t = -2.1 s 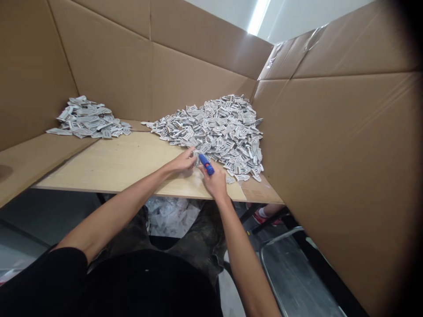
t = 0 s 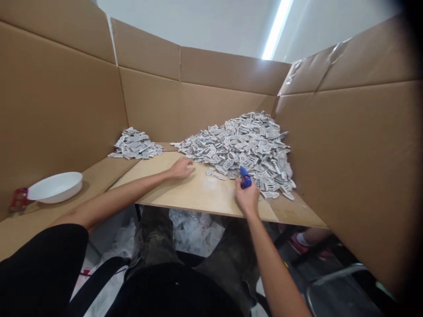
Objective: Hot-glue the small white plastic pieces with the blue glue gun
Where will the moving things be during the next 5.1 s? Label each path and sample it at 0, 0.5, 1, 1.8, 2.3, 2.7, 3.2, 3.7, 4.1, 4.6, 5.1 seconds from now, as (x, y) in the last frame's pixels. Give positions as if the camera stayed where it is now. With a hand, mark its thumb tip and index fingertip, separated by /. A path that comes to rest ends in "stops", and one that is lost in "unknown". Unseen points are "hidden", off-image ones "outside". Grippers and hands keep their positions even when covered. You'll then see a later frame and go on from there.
blue glue gun: (245, 178) (233, 179) (231, 180) (232, 179) (231, 180) (237, 176) (243, 177) (242, 176) stops
small white plastic piece: hidden hidden (214, 169) (222, 173) (220, 174) (223, 178) (226, 180) (229, 179) (228, 179) (228, 178) (218, 168)
left hand: (193, 167)/(192, 166) (213, 175)/(215, 173) (212, 171)/(212, 172) (223, 175)/(222, 177) (222, 176)/(221, 179) (226, 176)/(224, 178) (236, 183)/(229, 181) (232, 188)/(231, 179) (238, 183)/(231, 182) (236, 184)/(231, 181) (228, 171)/(224, 167)
right hand: (238, 179)/(240, 181) (230, 190)/(232, 184) (232, 190)/(235, 184) (230, 190)/(232, 184) (231, 190)/(231, 184) (232, 185)/(232, 180) (235, 177)/(235, 180) (236, 177)/(237, 183) (234, 179)/(235, 184) (234, 178)/(239, 182) (232, 177)/(234, 178)

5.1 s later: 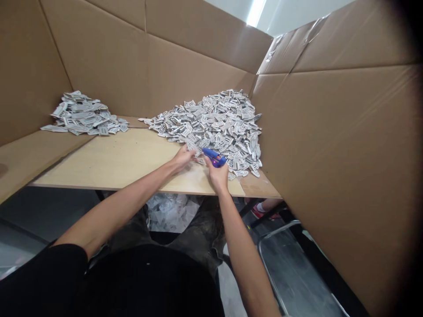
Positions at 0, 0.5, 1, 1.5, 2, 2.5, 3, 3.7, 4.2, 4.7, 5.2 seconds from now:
blue glue gun: (214, 157) (212, 156) (213, 156) (212, 157) (213, 156) (212, 156) (208, 157) (205, 158) (217, 155) (212, 156) (211, 156)
right hand: (206, 156)/(208, 158) (204, 157)/(207, 158) (205, 157)/(206, 156) (205, 157)/(205, 156) (205, 157)/(206, 156) (205, 157)/(206, 155) (202, 159)/(204, 161) (209, 164)/(204, 161) (208, 155)/(210, 161) (204, 157)/(207, 161) (203, 158)/(206, 160)

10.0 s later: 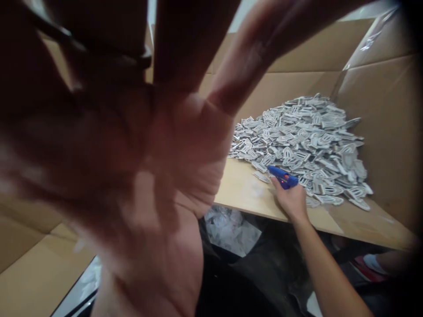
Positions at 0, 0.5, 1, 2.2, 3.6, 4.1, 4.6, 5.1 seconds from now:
blue glue gun: (283, 177) (270, 183) (264, 181) (297, 172) (289, 173) (285, 174) stops
small white plastic piece: hidden hidden hidden (270, 171) (273, 174) (262, 165) stops
right hand: (273, 177)/(278, 179) (264, 190)/(263, 183) (268, 194)/(264, 187) (285, 178)/(285, 176) (284, 177)/(285, 182) (274, 174)/(277, 178) (276, 174)/(274, 177) (273, 175)/(271, 174)

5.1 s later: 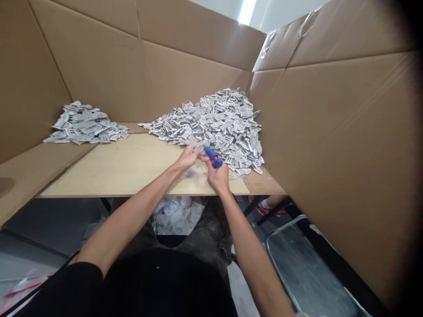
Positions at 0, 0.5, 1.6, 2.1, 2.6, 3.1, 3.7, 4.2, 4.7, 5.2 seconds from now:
blue glue gun: (213, 157) (213, 157) (237, 158) (235, 156) (229, 155) (223, 155) (223, 155) (223, 155) (221, 154) (215, 156)
right hand: (205, 158)/(205, 158) (205, 158)/(205, 158) (231, 156)/(233, 158) (229, 155)/(230, 157) (224, 153)/(225, 156) (217, 153)/(215, 158) (218, 153)/(215, 159) (218, 153)/(215, 159) (218, 152)/(212, 161) (212, 153)/(209, 162)

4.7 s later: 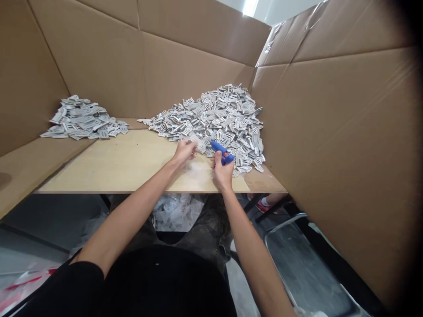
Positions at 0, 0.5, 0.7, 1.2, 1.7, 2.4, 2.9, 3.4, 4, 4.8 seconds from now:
small white plastic piece: (196, 141) (195, 142) (195, 141) (195, 140) (195, 141) (200, 143) (202, 146) (202, 146) (202, 146) (205, 153)
left hand: (200, 143)/(195, 144) (197, 141)/(194, 141) (198, 140)/(195, 140) (198, 141)/(195, 141) (196, 142)/(194, 143) (201, 146)/(196, 147) (201, 148)/(197, 149) (201, 148)/(197, 150) (203, 148)/(198, 150) (207, 155)/(201, 157)
right hand: (219, 149)/(213, 159) (213, 150)/(210, 159) (212, 151)/(209, 160) (209, 152)/(209, 158) (215, 151)/(213, 158) (217, 150)/(211, 162) (215, 150)/(211, 161) (214, 150)/(211, 162) stops

